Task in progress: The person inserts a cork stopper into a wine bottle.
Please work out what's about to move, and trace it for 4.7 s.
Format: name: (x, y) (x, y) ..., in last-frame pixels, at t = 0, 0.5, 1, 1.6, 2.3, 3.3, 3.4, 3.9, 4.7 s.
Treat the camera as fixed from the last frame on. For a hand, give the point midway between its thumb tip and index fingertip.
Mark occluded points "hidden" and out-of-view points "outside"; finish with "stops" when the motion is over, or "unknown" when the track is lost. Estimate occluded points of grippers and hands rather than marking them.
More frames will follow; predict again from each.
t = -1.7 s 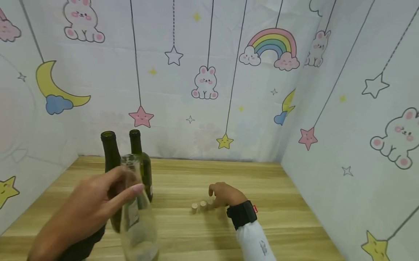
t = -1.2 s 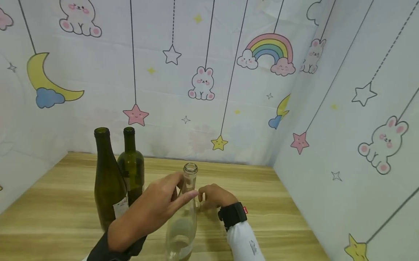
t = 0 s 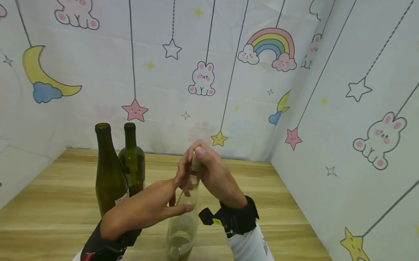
clear glass bottle: (184, 217) (175, 205) (199, 197) (271, 178) stops
tapered green wine bottle: (111, 181) (111, 181) (111, 181) (111, 181) (116, 179) (184, 214) stops
cork stopper: (197, 159) (188, 156) (212, 149) (299, 140) (295, 140) stops
left hand: (191, 192) (185, 194) (115, 147) (93, 135) (113, 148) (192, 183) (189, 179) (141, 148) (146, 151)
right hand: (187, 157) (181, 158) (194, 177) (274, 149) (291, 149) (208, 161) (202, 167) (190, 192) (191, 200)

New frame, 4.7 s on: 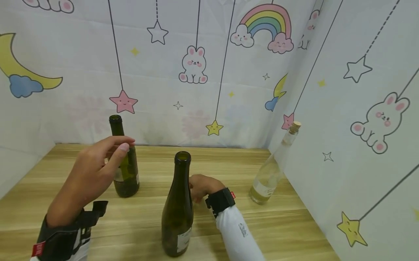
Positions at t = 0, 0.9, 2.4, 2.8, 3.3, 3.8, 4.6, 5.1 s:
tapered green wine bottle: (178, 210) (178, 210) (213, 191) (268, 184) (279, 183) (276, 180) stops
broad-shouldered green wine bottle: (126, 162) (126, 162) (126, 162) (126, 162) (126, 162) (125, 157) (172, 204) (180, 210)
cork stopper: hidden (183, 150) (237, 134) (292, 136) (308, 137) stops
left hand: (129, 144) (149, 157) (169, 181) (166, 175) (152, 162) (115, 132) (174, 178) (183, 190)
right hand: (186, 195) (178, 147) (217, 152) (270, 147) (284, 146) unknown

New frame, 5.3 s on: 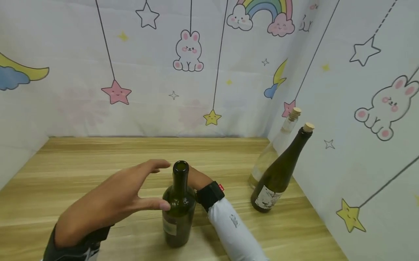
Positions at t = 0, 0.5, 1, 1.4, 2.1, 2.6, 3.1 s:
broad-shouldered green wine bottle: (179, 207) (179, 207) (176, 209) (174, 209) (184, 208) (270, 185) hidden
cork stopper: hidden (195, 150) (178, 161) (178, 160) (189, 163) (319, 145) hidden
left hand: (168, 182) (145, 176) (164, 182) (174, 194) (166, 177) (156, 171) (158, 170)
right hand: (173, 179) (184, 145) (167, 159) (165, 164) (177, 182) (281, 156) unknown

